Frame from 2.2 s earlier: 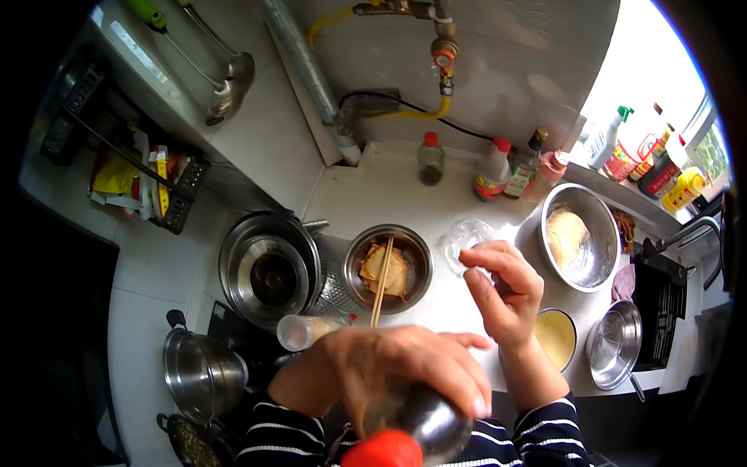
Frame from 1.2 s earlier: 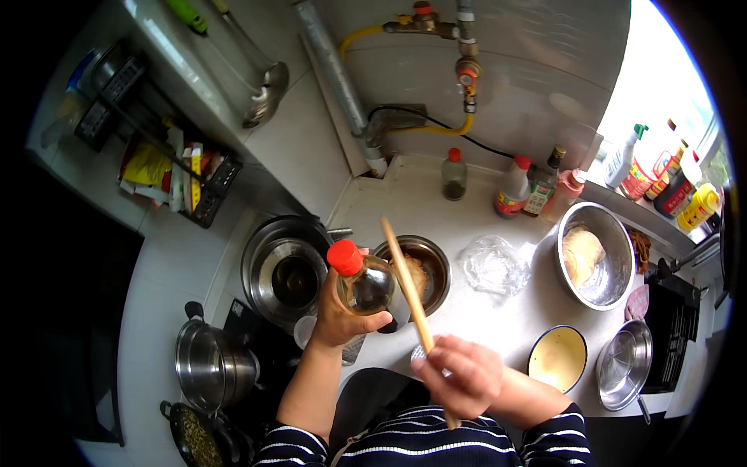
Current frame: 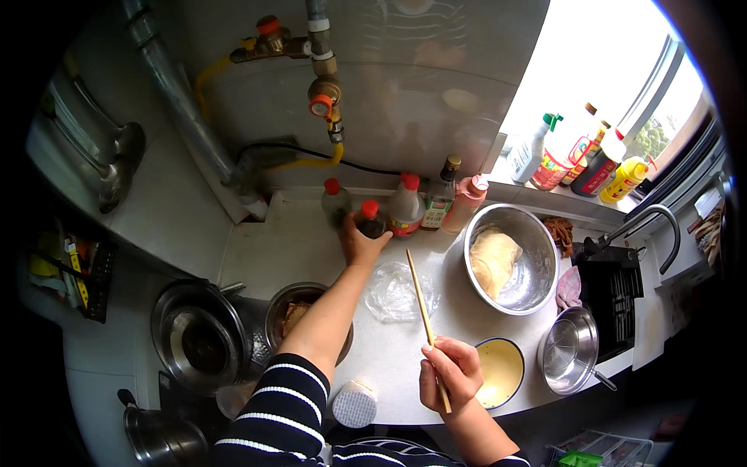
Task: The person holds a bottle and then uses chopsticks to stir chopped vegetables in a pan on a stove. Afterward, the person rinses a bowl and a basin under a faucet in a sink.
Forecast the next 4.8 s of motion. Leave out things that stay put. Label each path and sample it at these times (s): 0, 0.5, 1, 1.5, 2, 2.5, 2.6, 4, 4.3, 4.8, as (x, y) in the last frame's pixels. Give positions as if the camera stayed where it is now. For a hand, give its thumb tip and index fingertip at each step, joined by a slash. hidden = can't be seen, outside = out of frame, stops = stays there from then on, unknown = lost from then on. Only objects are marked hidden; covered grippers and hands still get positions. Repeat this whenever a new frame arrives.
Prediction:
light wooden chopsticks: (427, 327) (378, 327) (322, 338) (294, 369) stops
left hand: (389, 235)/(358, 212) (356, 239)/(327, 213) (280, 429)/(258, 422) outside outside stops
right hand: (427, 356)/(426, 348) (384, 346)/(375, 335) (346, 348)/(338, 345) (218, 457)/(201, 460) outside outside outside outside outside outside

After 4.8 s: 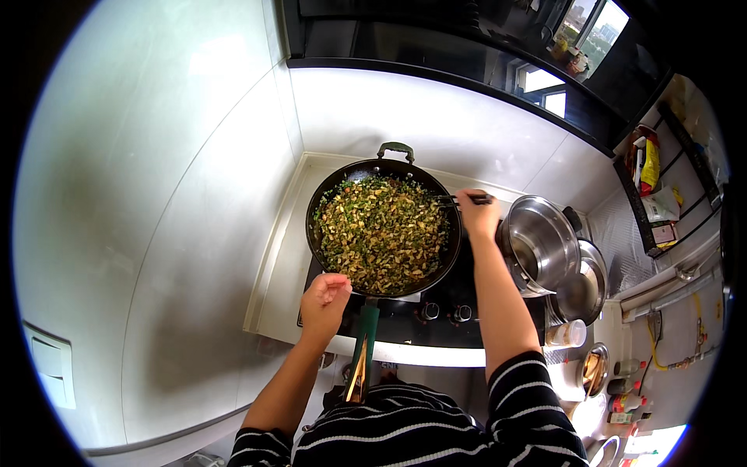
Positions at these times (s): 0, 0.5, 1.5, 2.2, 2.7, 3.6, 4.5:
dark brown chopsticks: (462, 201) (401, 235) (432, 247) (455, 218) (399, 216) (467, 237) (449, 199)
right hand: (460, 193)/(462, 194) (398, 240)/(395, 235) (436, 236)/(436, 236) (447, 213)/(448, 210) (394, 210)/(393, 207) (466, 226)/(467, 229) (448, 191)/(448, 191)

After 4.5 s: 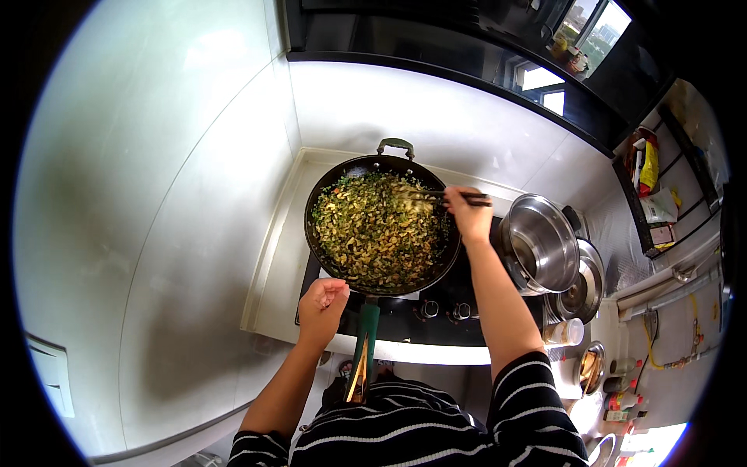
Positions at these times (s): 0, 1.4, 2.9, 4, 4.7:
dark brown chopsticks: (451, 196) (415, 205) (414, 237) (468, 214) (412, 179)
left hand: (346, 291)/(343, 283) (331, 290)/(327, 283) (337, 288)/(334, 281) (327, 293)/(324, 288) (321, 298)/(317, 292)
right hand: (449, 188)/(449, 188) (411, 197)/(411, 198) (411, 232)/(411, 234) (469, 204)/(471, 205) (406, 173)/(405, 176)

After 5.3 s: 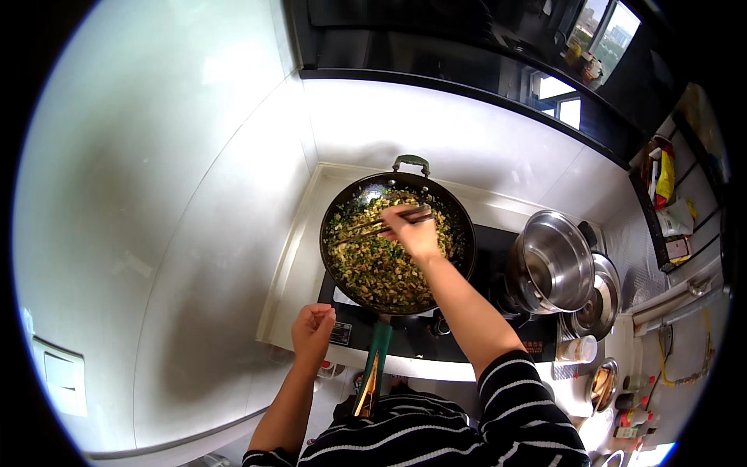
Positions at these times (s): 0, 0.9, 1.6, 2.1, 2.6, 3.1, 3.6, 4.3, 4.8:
dark brown chopsticks: (388, 224) (418, 250) (478, 301) (467, 297) (468, 296) (431, 289) (474, 240) (442, 241) (439, 252)
left hand: (333, 314)/(329, 309) (331, 298)/(329, 294) (358, 259)/(355, 263) (417, 333)/(429, 324) outside (346, 311)/(351, 308) (331, 318)/(334, 333) (326, 318)/(333, 327) (333, 320)/(337, 330)
right hand: (383, 216)/(384, 219) (404, 249)/(404, 246) (475, 291)/(474, 287) (467, 289)/(466, 285) (464, 286)/(463, 283) (421, 286)/(421, 281) (471, 230)/(471, 231) (440, 235)/(440, 234) (434, 244)/(433, 245)

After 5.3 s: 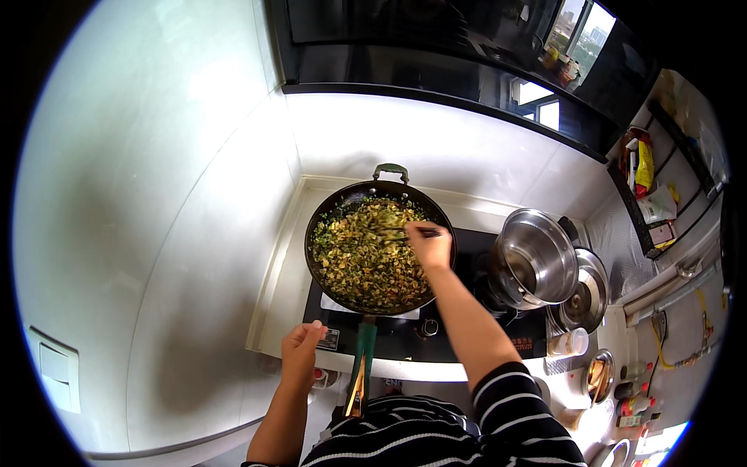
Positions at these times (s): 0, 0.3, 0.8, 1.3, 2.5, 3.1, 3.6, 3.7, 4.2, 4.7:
dark brown chopsticks: (406, 232) (453, 218) (398, 235) (442, 234) (441, 208) (386, 238) (460, 225) (468, 229) (458, 262) (385, 277)
right hand: (408, 225)/(408, 226) (454, 208)/(455, 212) (387, 234)/(387, 236) (442, 226)/(442, 227) (440, 199)/(440, 204) (369, 236)/(370, 239) (456, 220)/(457, 223) (463, 224)/(465, 226) (452, 257)/(453, 255) (374, 275)/(374, 269)

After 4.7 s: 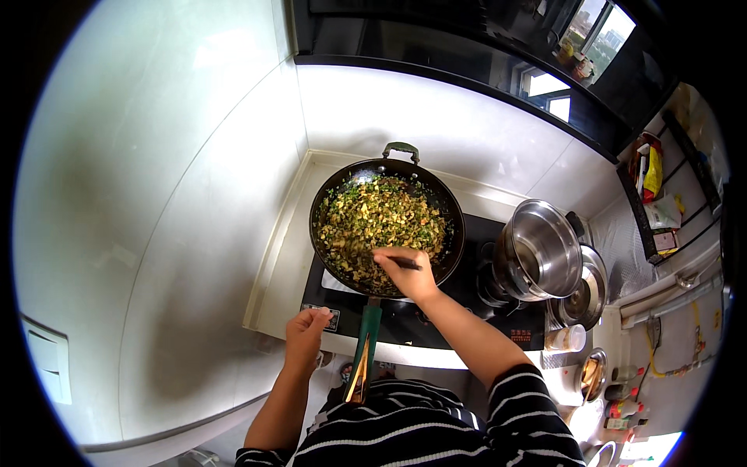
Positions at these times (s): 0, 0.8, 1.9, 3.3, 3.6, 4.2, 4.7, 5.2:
dark brown chopsticks: (393, 258) (399, 221) (366, 216) (446, 178) (394, 203) (451, 202) (398, 215) (445, 217)
left hand: (324, 310)/(328, 319) (314, 317)/(317, 326) (317, 317)/(322, 323) (319, 305)/(321, 300) (320, 310)/(322, 306) (322, 311)/(324, 308) (339, 306)/(340, 303) (342, 305)/(343, 301)
right hand: (382, 255)/(382, 250) (381, 216)/(381, 217) (352, 208)/(353, 204) (436, 171)/(438, 175) (383, 196)/(384, 198) (451, 187)/(451, 191) (386, 212)/(387, 212) (439, 208)/(440, 209)

